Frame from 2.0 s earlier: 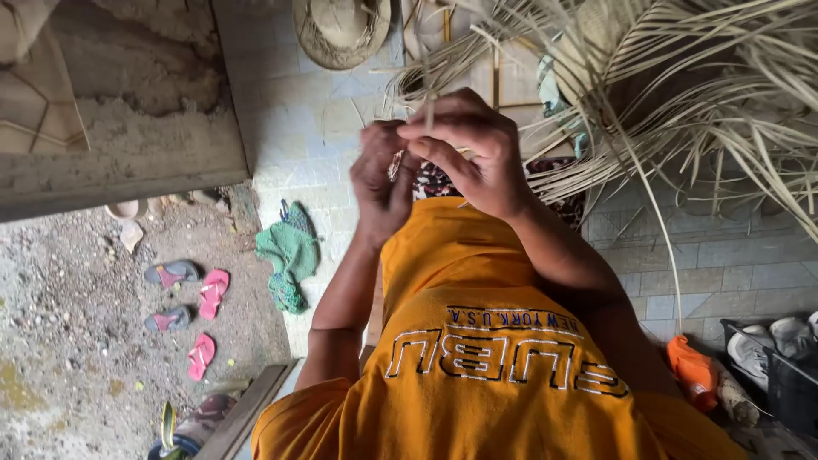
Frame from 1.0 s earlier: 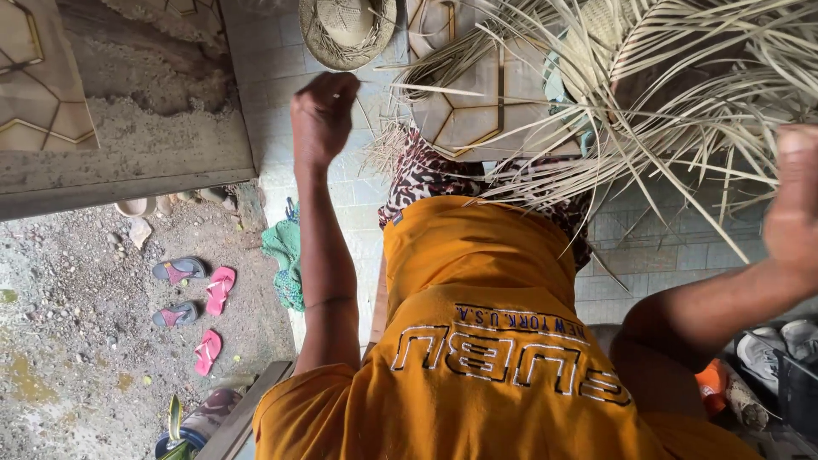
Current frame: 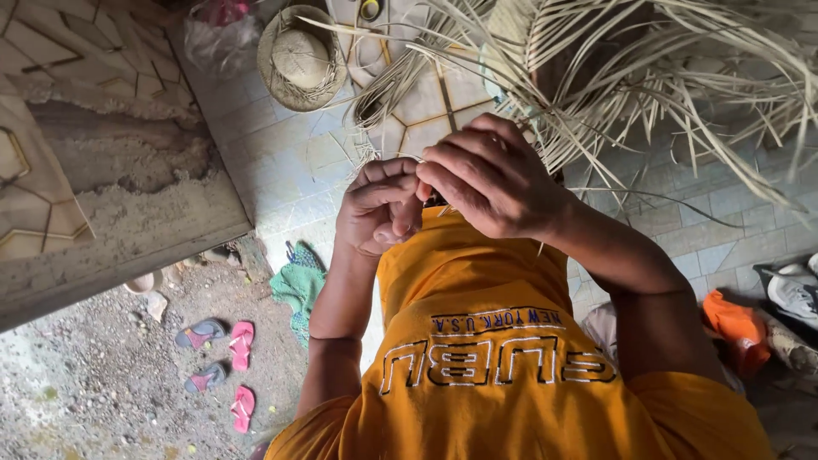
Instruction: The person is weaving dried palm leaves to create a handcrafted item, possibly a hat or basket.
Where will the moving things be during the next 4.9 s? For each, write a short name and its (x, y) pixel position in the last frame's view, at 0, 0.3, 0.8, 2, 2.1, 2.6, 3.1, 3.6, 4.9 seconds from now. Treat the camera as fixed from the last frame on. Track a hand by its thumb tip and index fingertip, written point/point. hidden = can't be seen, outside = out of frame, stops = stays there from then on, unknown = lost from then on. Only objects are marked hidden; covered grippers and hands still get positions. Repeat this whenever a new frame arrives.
partly woven palm-leaf hat: (556, 45) (556, 45) (556, 45) (556, 45) (556, 45) (549, 71) (545, 63) (534, 59) (546, 58)
thin dried palm strip: (423, 172) (443, 168) (461, 138) hidden hidden hidden hidden hidden hidden
left hand: (407, 185)/(421, 188) (425, 169)/(442, 174) (394, 178)/(411, 173) (340, 167)/(336, 156) (441, 166)/(454, 152) (451, 156)/(451, 156) (448, 134)/(452, 113) (443, 167)/(444, 176) (489, 97)/(491, 87)
right hand: (418, 168)/(422, 164) (435, 147)/(440, 148) (528, 73)/(502, 72) unknown

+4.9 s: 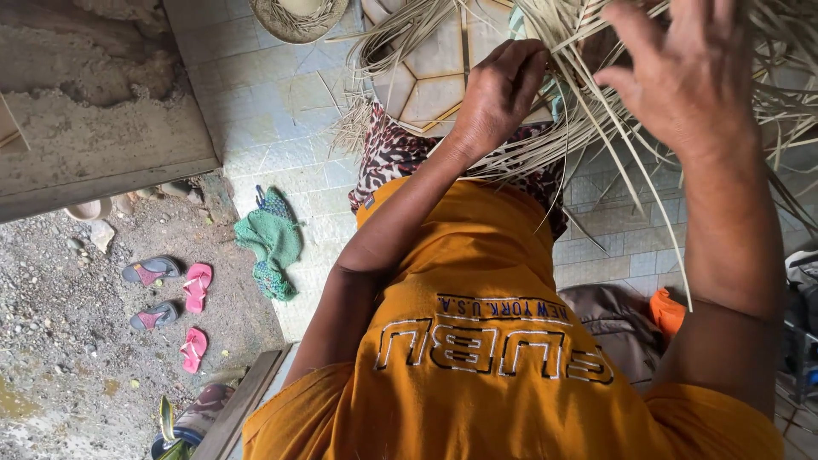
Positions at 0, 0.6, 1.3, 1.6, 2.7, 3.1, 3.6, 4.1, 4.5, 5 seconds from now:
partly woven palm-leaf hat: (594, 32) (602, 4) (603, 6) (604, 6) (612, 9) (614, 8) (614, 8) (617, 14) (616, 11) (606, 12)
left hand: (540, 63)/(544, 52) (544, 69)/(549, 55) (547, 55)/(552, 63) (547, 63)/(551, 61) (556, 62)/(557, 72) (562, 46)/(559, 57) (564, 51)/(563, 54) (577, 30)/(565, 71) (576, 27)/(569, 58) (574, 34)/(563, 58)
right hand: (597, 60)/outside (552, 39)/(553, 39) (567, 49)/(558, 51) (558, 28)/(553, 20) (569, 30)/(574, 10) (594, 51)/(582, 54) (583, 13)/(586, 19) (573, 66)/(595, 85) (590, 66)/(596, 62) (643, 132)/(648, 132)

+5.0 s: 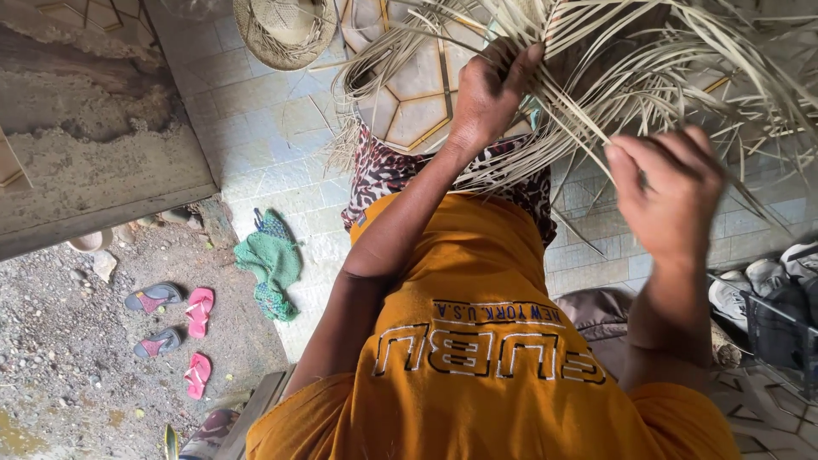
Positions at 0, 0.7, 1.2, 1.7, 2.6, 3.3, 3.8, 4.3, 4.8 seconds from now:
partly woven palm-leaf hat: (569, 32) (560, 45) (531, 57) (551, 63) (583, 32) (618, 14) (622, 22) (601, 27) (601, 27)
left hand: (540, 53)/(534, 75) (540, 57)/(528, 80) (533, 53)/(516, 76) (544, 64)/(535, 79) (556, 70)/(524, 35) (560, 56)/(540, 80) (566, 59)/(557, 46) (543, 45)/(514, 74) (540, 133)/(518, 140)
right hand: (615, 139)/(619, 138) (726, 249)/(738, 240) (726, 241)/(735, 229) (681, 219)/(683, 210) (647, 36)/(671, 45) (644, 43)/(640, 62) (651, 42)/(641, 79) (644, 67)/(645, 81) (536, 140)/(551, 98)

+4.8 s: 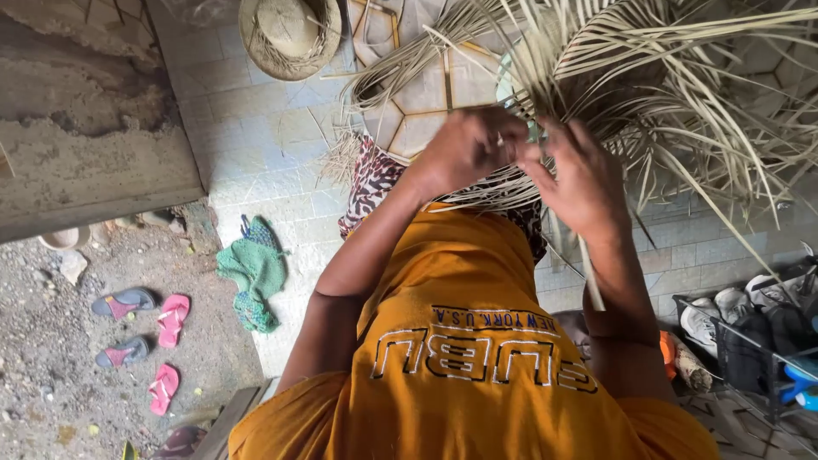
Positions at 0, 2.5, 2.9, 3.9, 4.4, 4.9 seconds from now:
thin dried palm strip: hidden hidden (339, 126) (194, 181) (269, 173) (375, 162)
left hand: (537, 146)/(515, 153) (317, 64)/(321, 57) (327, 132)/(339, 136) (4, 368)/outside unknown
right hand: (530, 156)/(546, 118) (554, 35)/(539, 54) (355, 107)/(320, 96) unknown

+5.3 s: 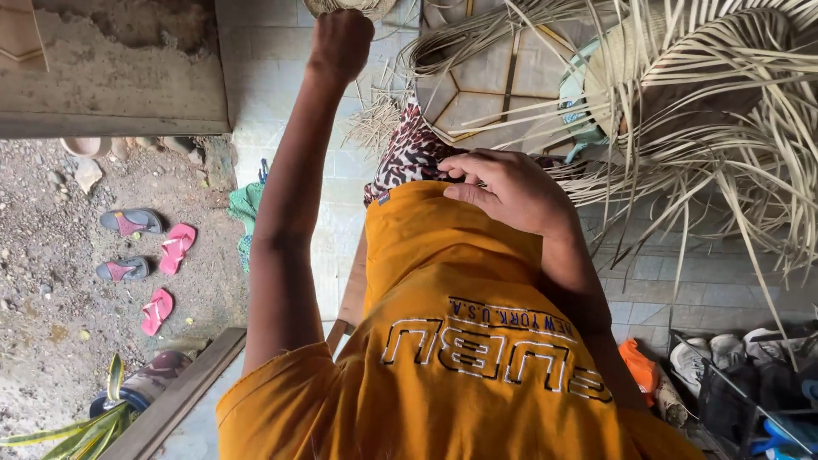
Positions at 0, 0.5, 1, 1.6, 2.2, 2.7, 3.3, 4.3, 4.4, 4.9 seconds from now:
partly woven palm-leaf hat: (665, 70) (665, 70) (678, 70) (674, 83) (681, 102) (675, 95) (690, 96) (685, 90) stops
left hand: (349, 30)/(354, 39) (473, 44)/(483, 47) (638, 77)/(626, 87) (636, 90)/(643, 76) (632, 78)/(634, 61) (603, 98)/(604, 103) (611, 100)/(613, 102) (607, 101)/(619, 86) (605, 100)/(616, 90) (613, 98)/(617, 98)
right hand: (451, 195)/(444, 168) (716, 134)/(729, 125) (644, 115)/(644, 107) (645, 73)/(655, 63) (532, 130)/(521, 122) (552, 165)/(529, 170) (648, 61)/(654, 50) (625, 75)/(637, 76) (620, 85)/(630, 89) (625, 81)/(634, 76)

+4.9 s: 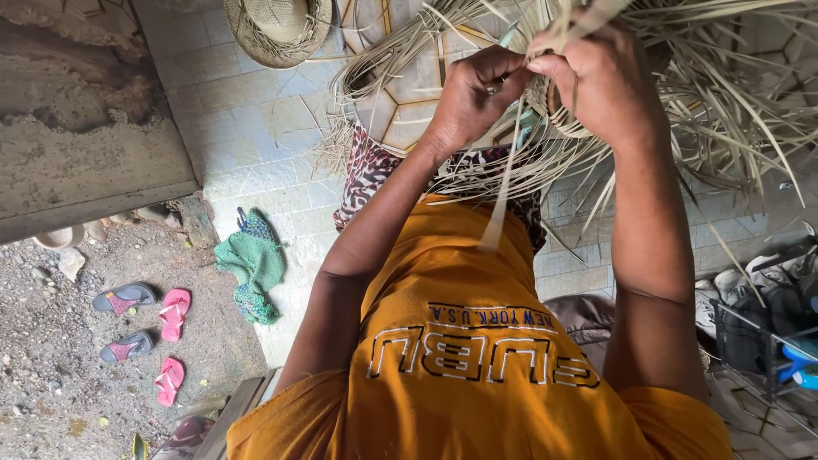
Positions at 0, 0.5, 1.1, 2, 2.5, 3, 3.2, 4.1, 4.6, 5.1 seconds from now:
partly woven palm-leaf hat: (591, 49) (588, 46) (592, 44) (587, 42) (592, 44) (602, 48) (605, 53) (617, 43) (617, 56) (603, 55)
left hand: (525, 77)/(529, 76) (532, 69)/(519, 81) (538, 65)/(533, 69) (542, 66)/(550, 65) (541, 61)/(549, 60) (557, 67)/(554, 76) (564, 75)/(560, 68) (554, 71)/(548, 84) (559, 71)/(533, 94) (545, 67)/(538, 73)
right hand: (532, 58)/(538, 52) (535, 44)/(533, 23) (538, 38)/(542, 32) (547, 37)/(545, 34) (557, 47)/(568, 45) (613, 82)/(636, 45) (593, 67)/(589, 63) (594, 68)/(570, 64) (575, 72)/(573, 59) (543, 82)/(543, 84)

